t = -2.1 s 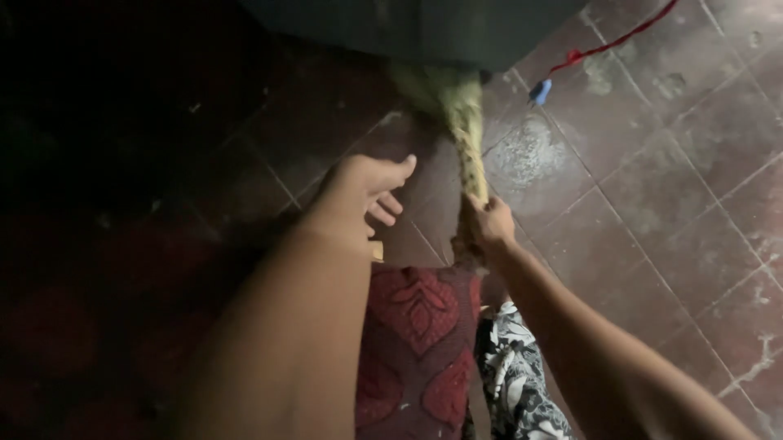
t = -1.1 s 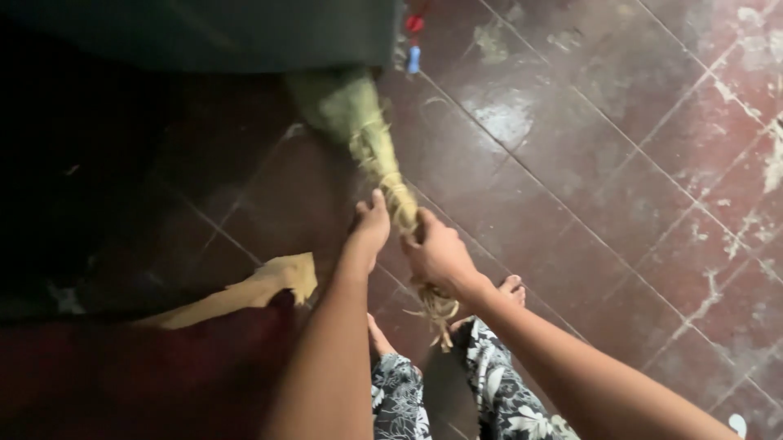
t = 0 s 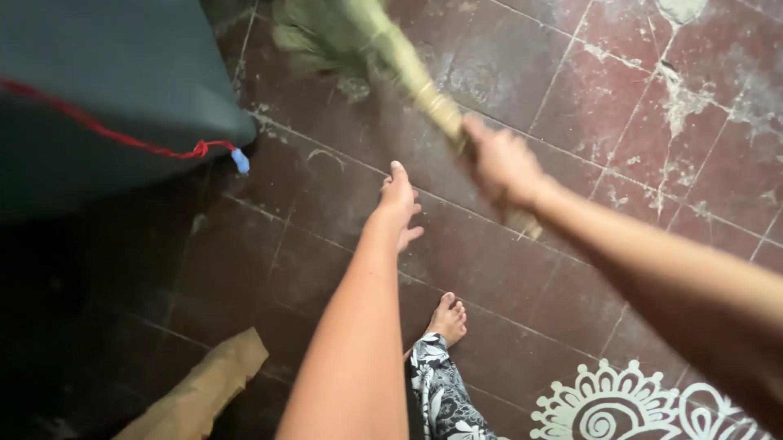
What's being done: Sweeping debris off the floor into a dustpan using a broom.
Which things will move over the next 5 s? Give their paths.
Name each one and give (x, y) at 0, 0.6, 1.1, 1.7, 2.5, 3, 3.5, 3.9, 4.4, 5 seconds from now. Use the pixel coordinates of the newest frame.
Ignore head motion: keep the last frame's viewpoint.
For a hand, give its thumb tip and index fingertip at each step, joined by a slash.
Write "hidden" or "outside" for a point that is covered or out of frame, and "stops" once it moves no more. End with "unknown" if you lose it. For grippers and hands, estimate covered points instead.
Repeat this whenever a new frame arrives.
straw hand broom: (401, 67) (435, 56) (430, 35) (346, 64) outside outside outside outside outside outside
left hand: (396, 163)/(398, 177) (416, 128)/(431, 143) (407, 123)/(411, 142) (358, 99)/(391, 120) (352, 78)/(376, 96) (341, 18)/(373, 10) (378, 24)/(416, 39) outside/(406, 21) outside/(382, 3) outside/(324, 2)
right hand: (467, 159)/(467, 131) (447, 128)/(459, 111) (500, 112)/(506, 98) (420, 94)/(416, 81) (381, 10)/outside (356, 8)/outside (450, 12)/outside outside outside outside

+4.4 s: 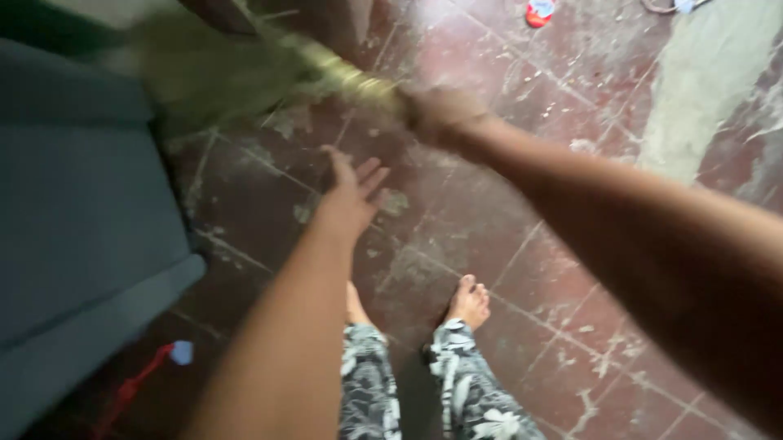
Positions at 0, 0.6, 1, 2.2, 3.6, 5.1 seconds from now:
straw hand broom: (318, 67) (271, 72) (518, 32) (545, 152) (648, 187) outside
left hand: (315, 151)/(358, 158) (267, 150)/(293, 158) (430, 138)/(449, 159) (563, 224)/(586, 245) (660, 253)/(635, 262) outside
right hand: (404, 118)/(405, 101) (354, 156)/(362, 143) (527, 133)/(545, 120) (593, 259)/(604, 215) (686, 281)/(684, 265) outside

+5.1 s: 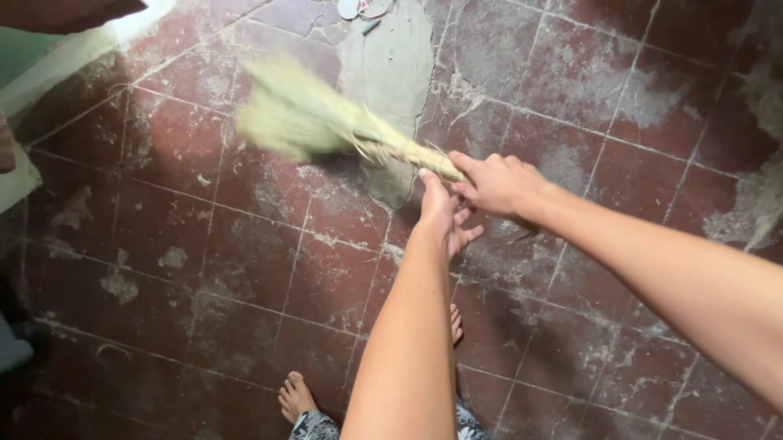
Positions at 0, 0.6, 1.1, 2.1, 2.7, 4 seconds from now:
straw hand broom: (367, 134) (353, 133) (299, 81) (252, 40) (261, 23) outside
left hand: (424, 166)/(464, 180) (406, 173)/(460, 183) (340, 158)/(375, 148) (263, 149)/(318, 163) (276, 126)/(333, 139) (316, 57)/(382, 59)
right hand: (456, 181)/(452, 154) (431, 185)/(431, 157) (347, 162)/(361, 128) (305, 113)/(325, 96) (309, 94)/(331, 80) (350, 42)/outside

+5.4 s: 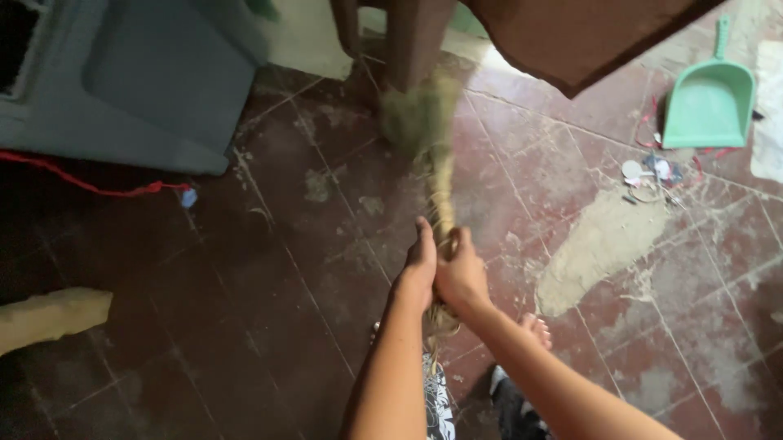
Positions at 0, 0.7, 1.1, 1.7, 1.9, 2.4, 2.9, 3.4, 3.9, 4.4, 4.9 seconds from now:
straw hand broom: (438, 177) (312, 100) (294, 49) outside outside outside outside outside outside outside outside
brown curtain: (538, 31) (538, 31) (538, 31) (538, 31) (538, 31) (538, 31) (538, 31) (538, 31) (538, 31) outside outside
left hand: (416, 218)/(436, 239) (322, 134)/(355, 141) (313, 55)/(338, 69) outside outside outside outside outside outside outside outside
right hand: (440, 239)/(459, 227) (352, 129)/(352, 124) (314, 39)/(324, 42) outside outside outside outside outside outside outside outside

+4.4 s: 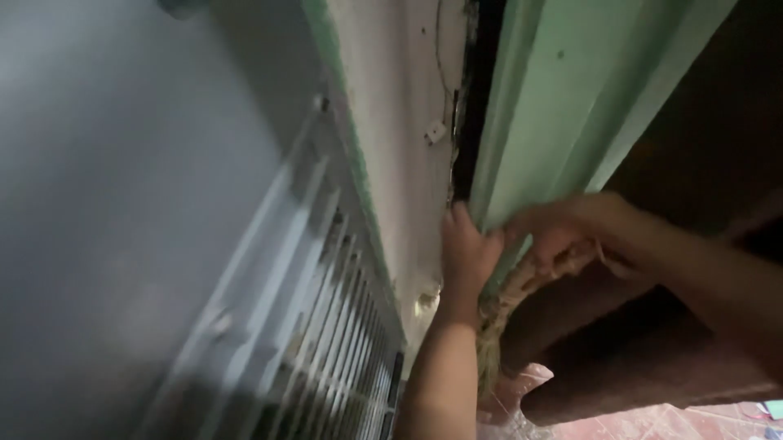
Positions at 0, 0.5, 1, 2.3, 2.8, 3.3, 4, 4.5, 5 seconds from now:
straw hand broom: (502, 303) (533, 365) (564, 425) outside outside (513, 381) (492, 343) (456, 330) (456, 348)
green wooden door: (557, 128) (594, 164) (649, 199) outside outside (735, 354) (587, 372) stops
brown curtain: (685, 214) (760, 226) outside outside outside outside hidden hidden hidden
left hand: (498, 228)/(465, 205) (514, 263)/(486, 250) (540, 318)/(526, 311) outside outside (644, 395)/(627, 356) (493, 339)/(475, 317) (473, 343)/(472, 352) (460, 362)/(465, 370)
right hand: (543, 245)/(497, 222) (586, 350)/(523, 287) (633, 406)/(569, 348) outside outside/(649, 437) (593, 387)/(576, 373) (512, 355)/(506, 358) (464, 371)/(461, 370) (465, 389)/(466, 381)

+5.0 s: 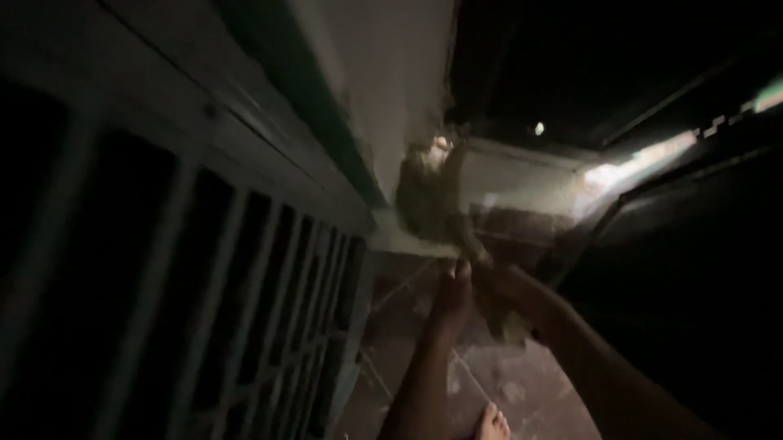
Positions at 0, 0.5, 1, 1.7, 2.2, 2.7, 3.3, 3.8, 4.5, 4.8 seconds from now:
straw hand broom: (459, 232) (460, 226) (539, 247) (540, 289) (529, 289) (555, 259) (479, 313) (499, 313) (547, 263) (526, 268)
left hand: (464, 256)/(469, 262) (464, 265)/(460, 255) (442, 308)/(448, 306) (462, 301)/(488, 302) (500, 292)/(506, 305) (500, 304)/(497, 301) (397, 396)/(408, 392) (466, 402)/(469, 398) (492, 300)/(493, 294) (475, 318)/(483, 319)
right hand: (468, 288)/(470, 275) (468, 269)/(465, 276) (512, 279)/(504, 285) (521, 316)/(504, 328) (506, 338)/(500, 343) (534, 265)/(517, 283) (427, 383)/(435, 375) (474, 374)/(477, 378) (486, 278)/(482, 285) (486, 310)/(480, 317)

